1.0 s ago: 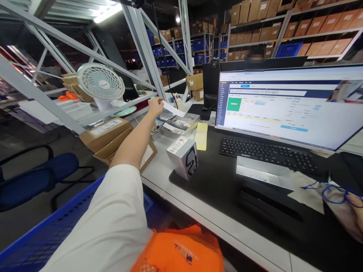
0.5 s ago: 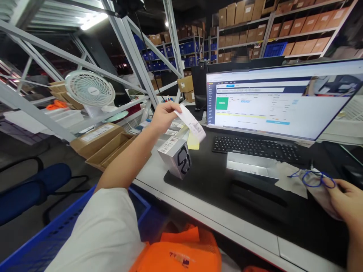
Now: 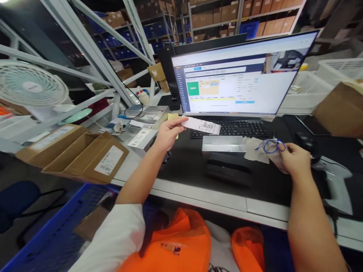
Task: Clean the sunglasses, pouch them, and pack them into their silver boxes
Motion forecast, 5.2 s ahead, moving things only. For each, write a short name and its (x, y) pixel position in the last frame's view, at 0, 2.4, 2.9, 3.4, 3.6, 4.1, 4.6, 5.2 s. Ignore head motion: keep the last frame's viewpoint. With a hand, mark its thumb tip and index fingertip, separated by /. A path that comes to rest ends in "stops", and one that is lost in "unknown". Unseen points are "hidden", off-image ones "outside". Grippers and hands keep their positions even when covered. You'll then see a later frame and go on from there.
grey pouch with blue drawstring: (277, 156) hidden hidden (270, 142) (249, 131) (226, 125) (228, 135) (222, 141)

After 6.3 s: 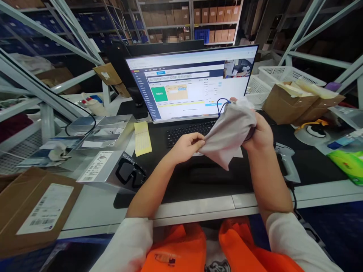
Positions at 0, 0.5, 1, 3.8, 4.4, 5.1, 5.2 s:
grey pouch with blue drawstring: (228, 136) (208, 150) (221, 162) hidden hidden (204, 146) hidden
white protective sleeve: (245, 104) (265, 111) (292, 106) (201, 134) (204, 132) (210, 120) (202, 136)
pink sunglasses: hidden hidden hidden hidden hidden (241, 105) (247, 99)
left hand: (205, 142)/(205, 144) (194, 157)/(194, 160) (226, 190)/(221, 179) unknown
right hand: (251, 107)/(235, 106) (296, 95)/(284, 93) (330, 93)/(320, 88) (223, 134)/(217, 130) (223, 127)/(221, 130) (270, 98)/(259, 105) (286, 95)/(273, 103)

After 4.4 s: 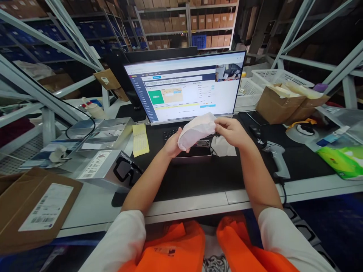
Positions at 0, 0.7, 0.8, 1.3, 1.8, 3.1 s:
white protective sleeve: (196, 131) (203, 121) (196, 136) (198, 138) (193, 140) hidden
pink sunglasses: hidden (229, 106) (234, 100) (219, 111) (213, 123) (198, 134)
left hand: (182, 125)/(196, 130) (180, 136)/(178, 140) (175, 141)/(175, 143) (191, 149)/(188, 154) (195, 153)/(189, 158) (183, 124)/(192, 133)
right hand: (212, 126)/(212, 129) (253, 99)/(245, 106) (266, 96)/(257, 103) (254, 110)/(249, 108) (240, 116)/(236, 116) (201, 129)/(203, 135)

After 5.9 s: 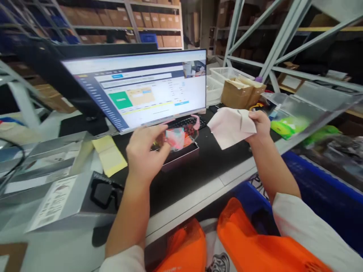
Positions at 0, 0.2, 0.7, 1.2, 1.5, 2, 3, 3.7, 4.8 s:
pink sunglasses: (179, 137) (180, 137) (176, 135) (169, 136) (164, 133) (161, 135) hidden (179, 140) (178, 138)
light grey cleaning cloth: hidden (202, 120) (185, 141) (182, 130) (176, 130) (173, 146) (185, 141) (188, 141) (194, 137)
left hand: (166, 141)/(169, 127) (166, 141)/(174, 130) (170, 140)/(178, 132) (169, 137)/(171, 124) (160, 135)/(152, 115) (161, 135)/(159, 117) (172, 138)/(178, 123) (175, 139)/(181, 124) (171, 137)/(174, 129)

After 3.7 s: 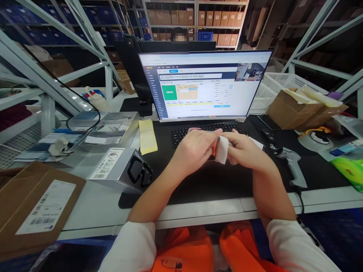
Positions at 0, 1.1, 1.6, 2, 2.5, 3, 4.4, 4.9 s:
pink sunglasses: (214, 147) (214, 144) (205, 121) (216, 131) (212, 135) (211, 136) (190, 132) (212, 147)
light grey cleaning cloth: (222, 150) (229, 148) (237, 128) (232, 133) (226, 139) (227, 137) hidden (231, 148)
left hand: (210, 145)/(223, 131) (208, 141)/(213, 133) (189, 128)/(185, 120) (207, 135)/(201, 127) (211, 136)/(204, 131) (211, 137)/(205, 130) (194, 127)/(196, 118) (219, 148)/(223, 138)
right hand: (222, 144)/(216, 149) (224, 144)/(218, 144) (241, 124)/(232, 114) unknown

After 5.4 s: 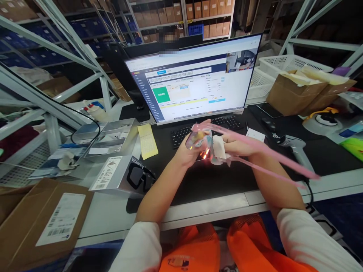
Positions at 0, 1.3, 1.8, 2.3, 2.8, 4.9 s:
pink sunglasses: (204, 144) (200, 146) (195, 142) (174, 144) (192, 149) (200, 130)
light grey cleaning cloth: (219, 150) (204, 141) (210, 135) (210, 149) (207, 145) (210, 143)
left hand: (210, 145)/(214, 130) (206, 148)/(192, 139) (202, 143)/(190, 133) unknown
right hand: (213, 152)/(215, 158) (199, 139)/(200, 141) (210, 133)/(209, 139) (205, 150)/(202, 156) (197, 145)/(200, 149) (199, 144)/(193, 135)

